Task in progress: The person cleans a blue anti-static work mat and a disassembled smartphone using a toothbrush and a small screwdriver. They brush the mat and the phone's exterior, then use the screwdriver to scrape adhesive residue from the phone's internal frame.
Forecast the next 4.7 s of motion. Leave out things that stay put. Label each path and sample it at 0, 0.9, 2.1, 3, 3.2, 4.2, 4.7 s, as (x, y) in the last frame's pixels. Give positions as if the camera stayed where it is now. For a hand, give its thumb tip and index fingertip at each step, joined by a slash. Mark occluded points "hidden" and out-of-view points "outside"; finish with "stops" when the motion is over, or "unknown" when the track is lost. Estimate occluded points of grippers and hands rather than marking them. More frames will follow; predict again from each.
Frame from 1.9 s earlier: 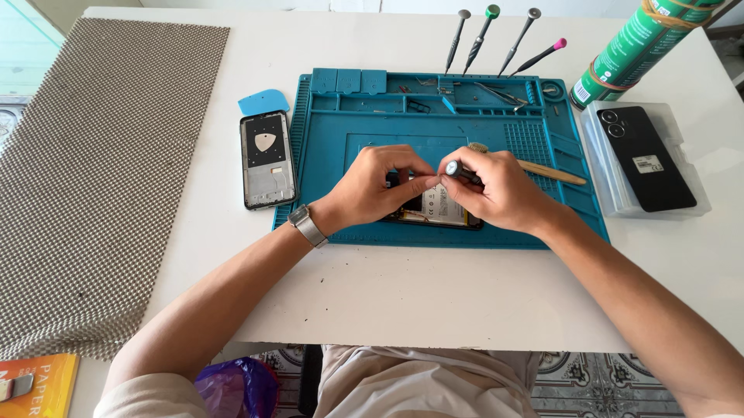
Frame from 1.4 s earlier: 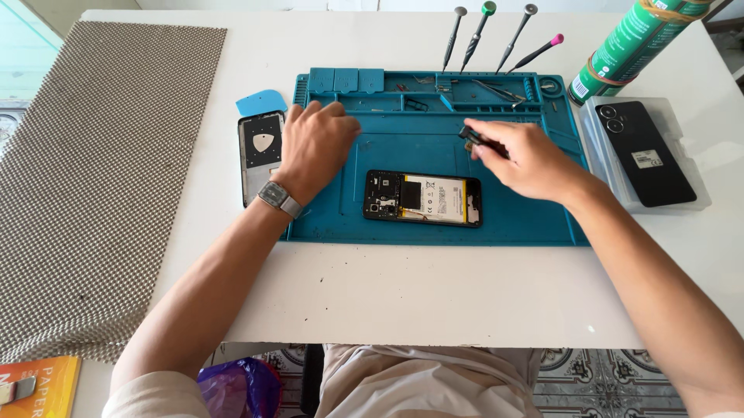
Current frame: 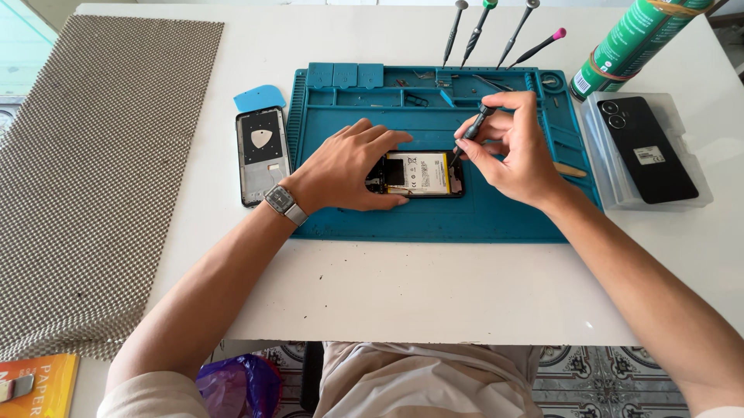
right hand: (465, 143)/(488, 105) (454, 137)/(483, 108) (468, 135)/(487, 110) (463, 138)/(485, 116) (461, 137)/(487, 118) (466, 136)/(482, 113) (465, 135)/(483, 120)

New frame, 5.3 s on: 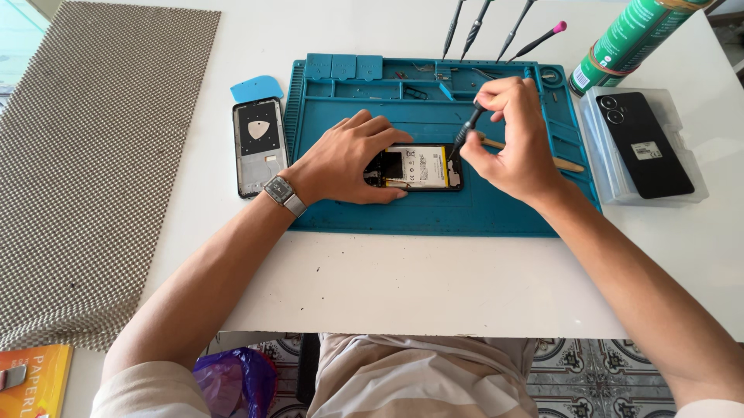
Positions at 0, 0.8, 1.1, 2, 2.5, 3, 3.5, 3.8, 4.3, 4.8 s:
dark grey precision screwdriver: (466, 130) (467, 130) (464, 132) (474, 122) (474, 157) (456, 155) (451, 170) (482, 126) (469, 131) (468, 131)
right hand: (468, 130)/(484, 109) (464, 135)/(484, 110) (468, 136)/(481, 111) (473, 126)/(497, 98) (453, 161)/(464, 159) (457, 166)/(466, 160) (459, 166)/(454, 160) (469, 141)/(463, 111) (461, 130)/(485, 103) (460, 130)/(482, 104)

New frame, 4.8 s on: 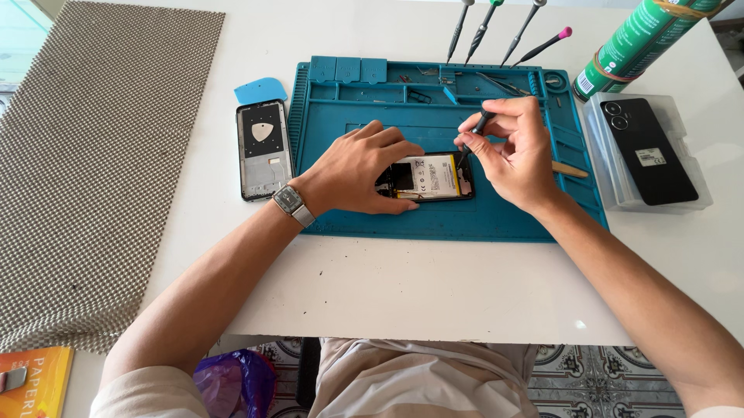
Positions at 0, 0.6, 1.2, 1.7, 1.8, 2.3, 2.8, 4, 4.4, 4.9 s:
dark grey precision screwdriver: (474, 136) (475, 136) (474, 137) (479, 133) (475, 130) (474, 136) (479, 135) (489, 122) (483, 162) (477, 165)
right hand: (466, 134)/(489, 109) (466, 134)/(491, 107) (466, 132)/(490, 107) (461, 134)/(486, 105) (462, 140)/(481, 111) (475, 140)/(490, 121) (466, 131)/(488, 109) (486, 121)/(509, 93) (463, 173)/(473, 165) (461, 173)/(475, 170)

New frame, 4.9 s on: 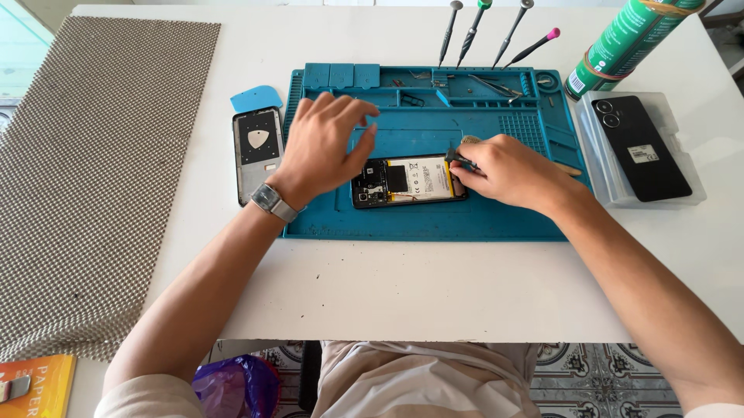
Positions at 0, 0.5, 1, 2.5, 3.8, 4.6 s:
dark grey precision screwdriver: (468, 165) (463, 154) (484, 127) (474, 128) stops
left hand: (368, 127)/(370, 117) (432, 179)/(427, 159) (362, 130)/(358, 130) (403, 209)/(408, 156) stops
right hand: (453, 173)/(467, 170) (436, 168)/(437, 170) (475, 129)/(463, 129) (465, 143)/(480, 97) (464, 151)/(483, 119) (464, 137)/(489, 111)

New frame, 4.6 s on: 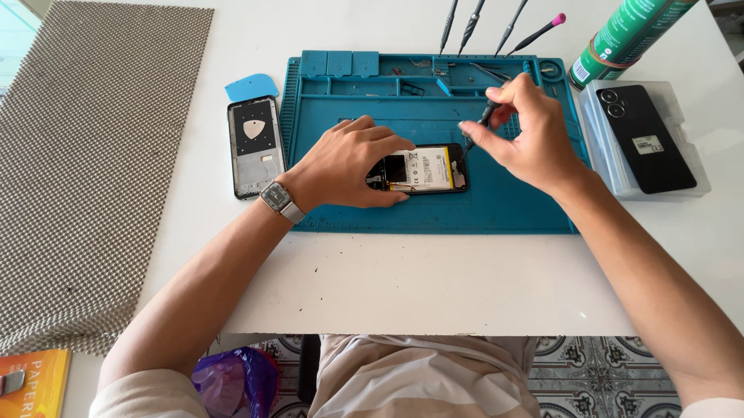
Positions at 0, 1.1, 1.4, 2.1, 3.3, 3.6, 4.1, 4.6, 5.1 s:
left hand: (400, 198)/(407, 148) (401, 199)/(407, 149) (401, 199)/(407, 149) (400, 200)/(406, 149) (401, 201)/(407, 150) (400, 201)/(406, 150) (422, 200)/(415, 161) (418, 177)/(412, 171) (354, 128)/(354, 126)
right hand: (466, 129)/(492, 101) (476, 127)/(490, 99) (473, 130)/(491, 101) (475, 129)/(489, 104) (469, 126)/(488, 92) (471, 122)/(494, 88) (463, 129)/(506, 96) (460, 132)/(501, 105) (473, 118)/(508, 90)

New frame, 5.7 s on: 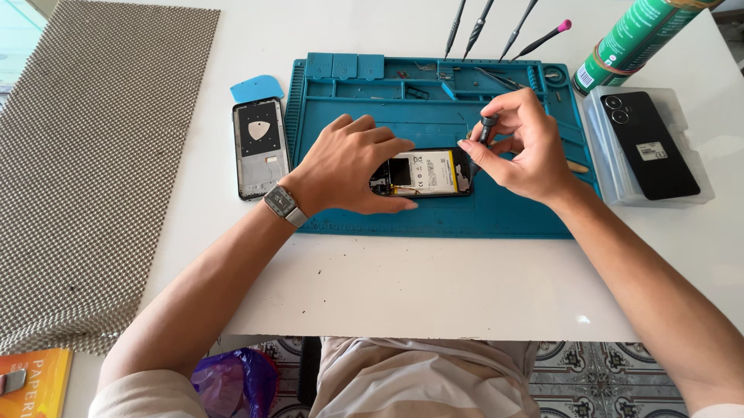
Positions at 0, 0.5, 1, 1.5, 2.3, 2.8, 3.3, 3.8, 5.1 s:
dark grey precision screwdriver: (482, 139) (481, 140) (487, 131) (479, 135) (472, 151) (479, 151) (494, 146) stops
opened smartphone with exposed battery: (415, 173) (413, 165) (412, 160) (415, 158) (411, 160) (412, 163) stops
left hand: (409, 207)/(402, 148) (406, 195)/(401, 140) (406, 187)/(398, 139) (406, 186)/(399, 140) (406, 189)/(400, 141) (401, 197)/(404, 140) stops
right hand: (467, 142)/(488, 114) (465, 143)/(491, 118) (462, 138)/(497, 114) (468, 148)/(487, 122) (467, 161)/(489, 135) (473, 167)/(494, 137) (481, 158)/(506, 129) stops

